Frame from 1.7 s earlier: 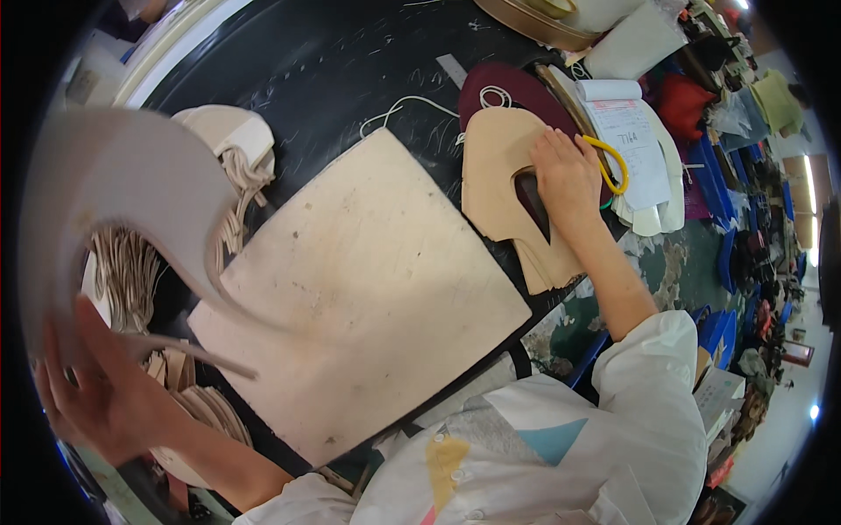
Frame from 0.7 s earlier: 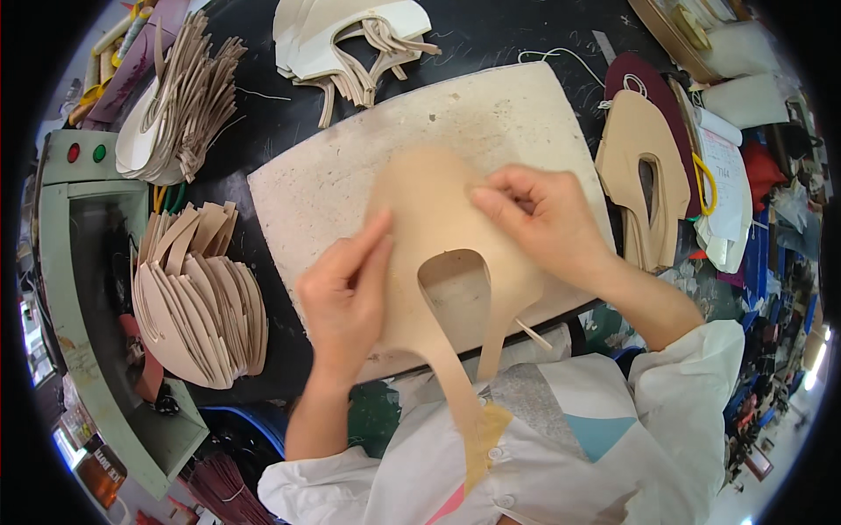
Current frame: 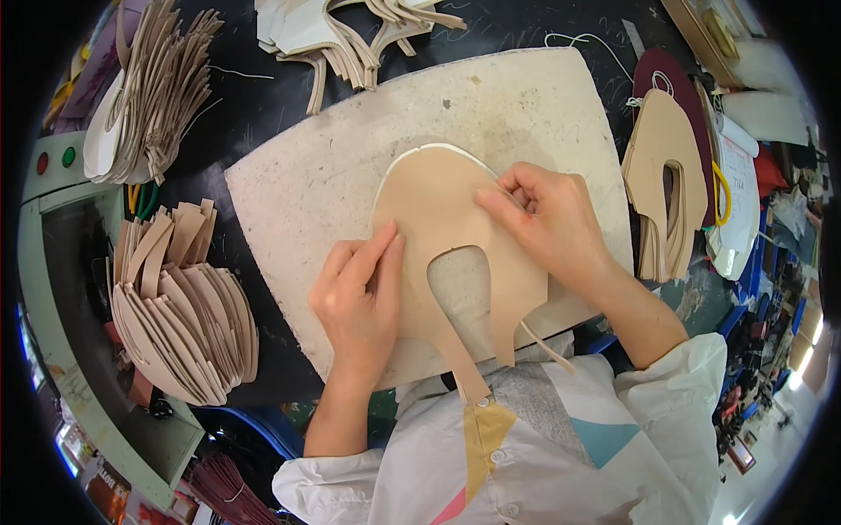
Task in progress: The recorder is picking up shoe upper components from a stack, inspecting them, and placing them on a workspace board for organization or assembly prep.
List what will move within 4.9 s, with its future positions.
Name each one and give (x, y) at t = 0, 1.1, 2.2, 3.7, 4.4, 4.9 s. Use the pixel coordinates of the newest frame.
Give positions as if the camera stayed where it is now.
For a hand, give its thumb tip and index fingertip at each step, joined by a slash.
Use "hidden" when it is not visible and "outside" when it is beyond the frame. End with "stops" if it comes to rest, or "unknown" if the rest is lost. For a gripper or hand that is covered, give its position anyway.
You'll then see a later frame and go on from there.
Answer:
cream and white shoe upper: (444, 207) (443, 187) (369, 209) hidden hidden hidden
tan U-shaped shoe lining: (447, 217) (449, 191) (373, 209) hidden hidden hidden
cream and white shoe upper: hidden hidden hidden outside (418, 200) (415, 202)
tan U-shaped shoe lining: (664, 144) (664, 144) (664, 144) (645, 137) stops
left hand: (393, 246)/(391, 229) (418, 235)/(428, 194) (516, 309)/(482, 233) outside (379, 270)/(365, 241) (415, 274)/(420, 238)
right hand: (485, 198)/(502, 198) (558, 198)/(563, 183) (501, 200)/(515, 191) (676, 155)/(684, 143) (669, 158)/(674, 131) (674, 143)/(680, 129)

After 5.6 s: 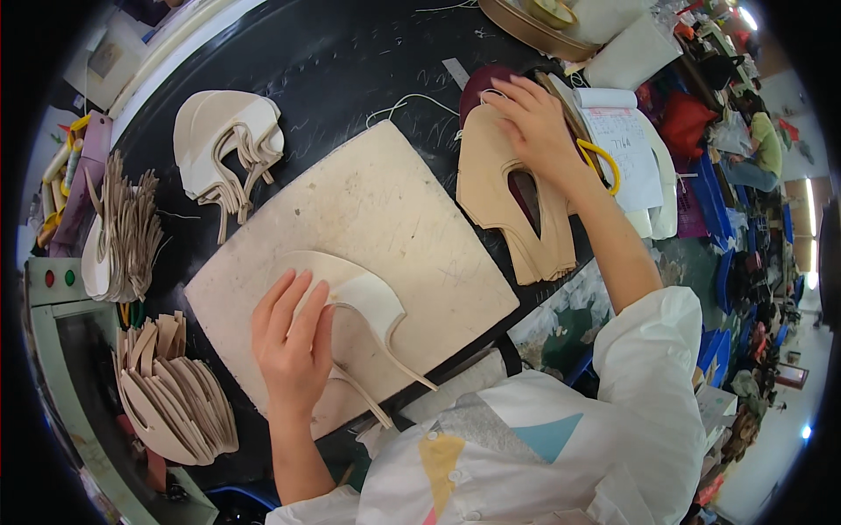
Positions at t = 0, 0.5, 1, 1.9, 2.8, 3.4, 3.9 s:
cream and white shoe upper: (335, 282) (358, 304) (358, 304) (358, 304) (358, 304) (358, 304) (298, 298)
tan U-shaped shoe lining: (499, 155) (500, 158) (444, 148) (330, 299) (328, 293) (327, 293) (295, 301)
left hand: (325, 309)/(325, 285) (375, 263)/(382, 238) (432, 168)/(420, 136) (298, 326)/(290, 313) (312, 319)/(318, 281) (342, 324)/(365, 287) (329, 351)/(302, 318)
right hand: (508, 124)/(493, 101) (486, 130)/(476, 120) (450, 134)/(437, 93) (333, 270)/(348, 262) (336, 284)/(340, 267) (395, 310)/(402, 303) (390, 251)/(410, 237)

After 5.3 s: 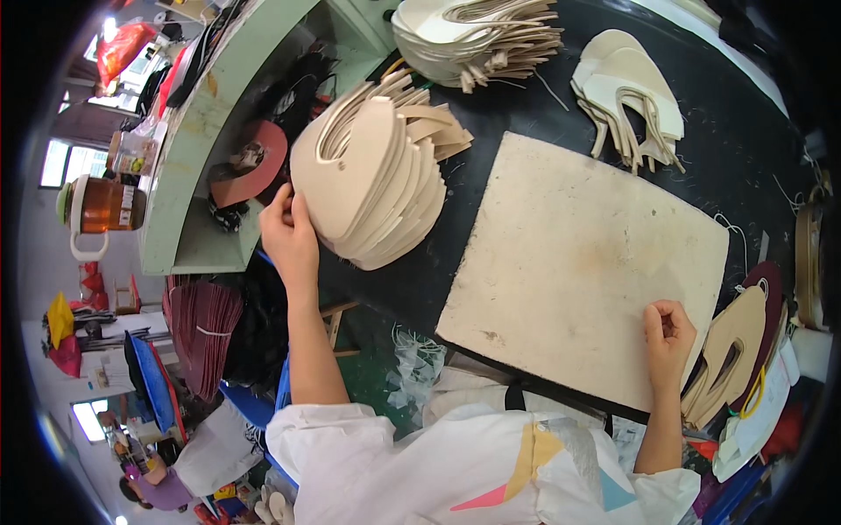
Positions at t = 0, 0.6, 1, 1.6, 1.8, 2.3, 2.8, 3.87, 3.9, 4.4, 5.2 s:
cream and white shoe upper: (624, 79) (628, 77) (688, 43) (612, 258) (612, 258) (612, 258) (612, 258) (584, 243) (575, 246) (564, 244) hidden
tan U-shaped shoe lining: (736, 331) (743, 317) (738, 324) (745, 264) (656, 277) (610, 266) (611, 263) (588, 246) (579, 249) (568, 247) (431, 150)
left hand: (291, 195)/(282, 185) (598, 85)/(589, 60) (581, 16)/outside (648, 287)/(629, 147) (606, 258)/(577, 170) (571, 261)/(579, 248) (575, 262)/(587, 246) (563, 274)/(580, 247) (559, 278)/(574, 250) (565, 370)/(580, 294) (393, 209)/(400, 183)
right hand: (648, 309)/(649, 313) (738, 328)/(746, 326) (745, 341)/(756, 336) (781, 327)/(791, 304) (698, 275)/(691, 268) (636, 264)/(642, 271) (635, 262)/(645, 269) (758, 280)/(759, 277) (748, 284)/(749, 285) (629, 307)/(645, 308) (648, 302)/(650, 313)

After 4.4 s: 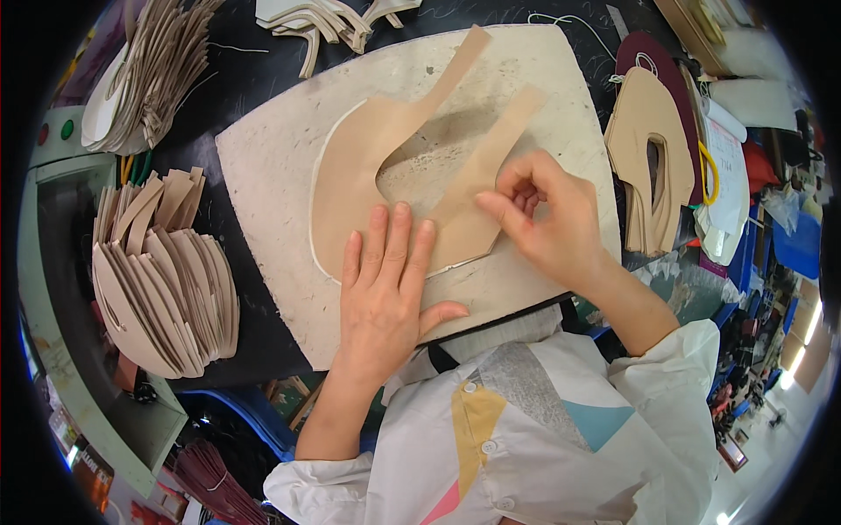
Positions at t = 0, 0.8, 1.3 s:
tan U-shaped shoe lining: (357, 194) (122, 290) (109, 332)
left hand: (466, 312)/(417, 226) (159, 356)/(141, 331) (164, 157)/(134, 142)
right hand: (482, 201)/(504, 189) (509, 170)/(522, 180) (491, 186)/(503, 187)

